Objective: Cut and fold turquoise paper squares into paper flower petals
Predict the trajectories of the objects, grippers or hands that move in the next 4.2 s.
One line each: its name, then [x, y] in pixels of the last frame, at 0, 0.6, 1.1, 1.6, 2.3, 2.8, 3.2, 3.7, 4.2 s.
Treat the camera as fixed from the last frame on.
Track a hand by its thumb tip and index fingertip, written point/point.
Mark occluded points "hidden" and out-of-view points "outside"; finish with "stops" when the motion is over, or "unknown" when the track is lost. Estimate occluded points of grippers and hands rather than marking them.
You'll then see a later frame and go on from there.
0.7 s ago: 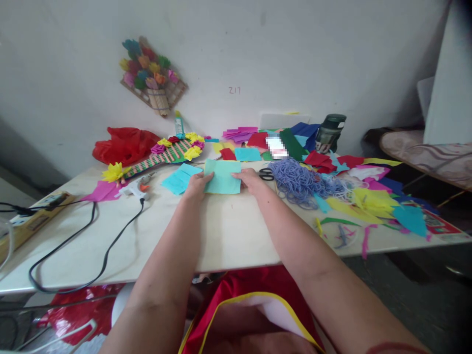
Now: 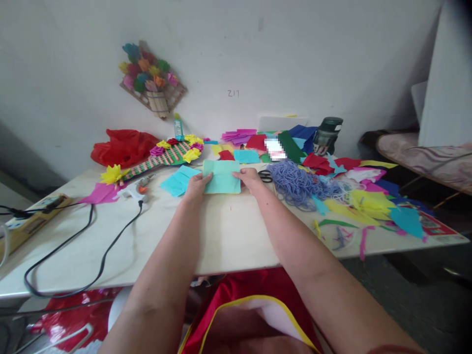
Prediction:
turquoise paper square: [222, 177] [222, 178] [223, 177] [223, 176] [223, 173] [217, 170] [184, 165] [181, 180] [181, 180]
yellow paper square: hidden hidden hidden hidden [225, 190] [230, 183] [231, 178] [234, 181] [230, 180]
left hand: [215, 174]/[215, 174] [215, 174]/[215, 174] [214, 174]/[216, 173] [213, 172]/[214, 173] [211, 169]/[209, 179] [204, 167]/[199, 179] [172, 172]/[179, 180] [176, 175]/[161, 169] [217, 167]/[220, 169]
right hand: [230, 172]/[237, 176] [230, 172]/[240, 177] [231, 172]/[242, 175] [232, 170]/[244, 174] [232, 169]/[238, 173] [235, 164]/[239, 171] [239, 165]/[242, 169] [241, 169]/[242, 169] [238, 167]/[238, 166]

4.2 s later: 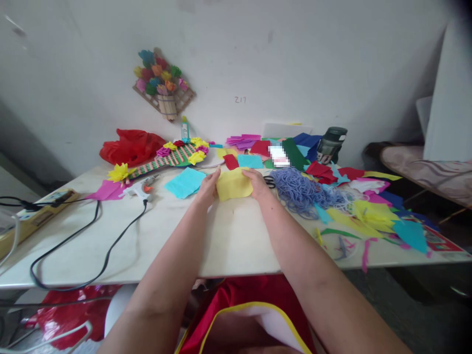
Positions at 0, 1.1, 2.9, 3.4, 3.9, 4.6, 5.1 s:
yellow paper square: [234, 184] [225, 181] [199, 166] [153, 189] [90, 221] stops
left hand: [222, 170]/[224, 172] [216, 175]/[216, 178] [187, 167]/[190, 169] unknown
right hand: [243, 171]/[242, 171] [236, 179]/[238, 182] [227, 175]/[227, 178] [226, 179]/[225, 181] [226, 180]/[225, 182] [226, 185]/[224, 184] [227, 185]/[224, 183]

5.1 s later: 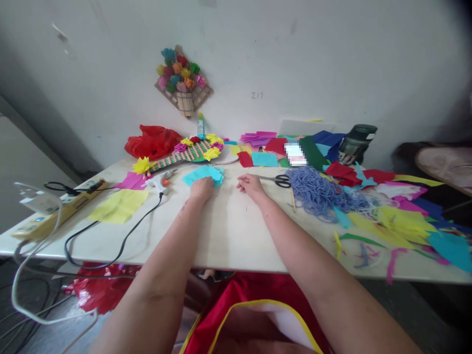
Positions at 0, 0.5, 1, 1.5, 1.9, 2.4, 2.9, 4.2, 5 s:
stack of turquoise paper squares: [204, 176] [210, 174] [237, 180] [234, 178] [234, 179] [232, 183] stops
left hand: [213, 182]/[212, 182] [216, 178]/[215, 181] [237, 175]/[234, 181] [238, 184]/[234, 176] [232, 182]/[228, 175] [217, 181]/[213, 176] [221, 180]/[213, 173] [222, 177]/[215, 176] [218, 173]/[215, 176]
right hand: [241, 182]/[238, 180] [242, 180]/[240, 178] [257, 173]/[256, 170] [239, 184]/[236, 178] [240, 185]/[238, 179] [240, 183]/[239, 176] [238, 180]/[239, 173] [238, 187]/[235, 180] [239, 184]/[240, 172]

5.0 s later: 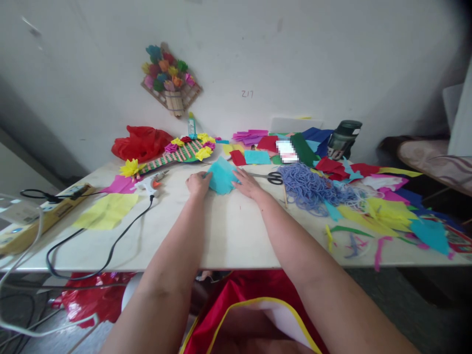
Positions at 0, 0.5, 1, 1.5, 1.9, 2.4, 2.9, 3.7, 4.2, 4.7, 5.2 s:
turquoise paper square: [222, 176] [224, 172] [228, 171] [230, 170] [229, 171] [227, 174] [226, 183] [227, 187] [229, 194] stops
left hand: [211, 173]/[208, 176] [215, 171]/[212, 174] [218, 171]/[215, 174] [211, 169]/[210, 171] [207, 161]/[212, 165] [221, 169]/[217, 174] [217, 169]/[216, 175] [222, 174]/[217, 175] [221, 174]/[221, 179] [226, 180]/[222, 181] [226, 180]/[223, 180]
right hand: [232, 183]/[233, 171] [236, 177]/[239, 163] [240, 172]/[244, 159] [247, 168]/[247, 168] [243, 169]/[243, 169] [243, 163]/[239, 171] [234, 177]/[239, 179] [235, 177]/[237, 178] [234, 181]/[237, 180] [235, 179]/[238, 177] [237, 179]/[238, 177]

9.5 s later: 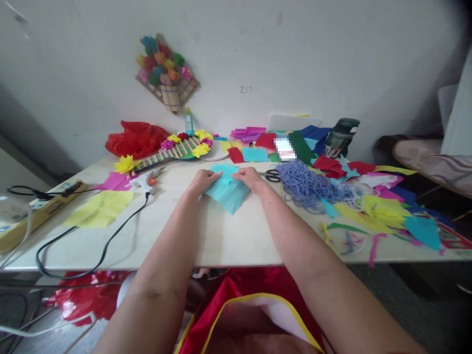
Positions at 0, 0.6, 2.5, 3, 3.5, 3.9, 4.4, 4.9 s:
left hand: [224, 174]/[212, 182] [229, 181]/[221, 185] [222, 171]/[216, 180] [224, 175]/[217, 180] [224, 173]/[217, 178] stops
right hand: [231, 175]/[237, 180] [228, 176]/[236, 181] [230, 175]/[233, 177] [230, 175]/[235, 178] [231, 174]/[236, 178] [232, 174]/[229, 171] [235, 177]/[226, 174] [236, 178]/[225, 175]

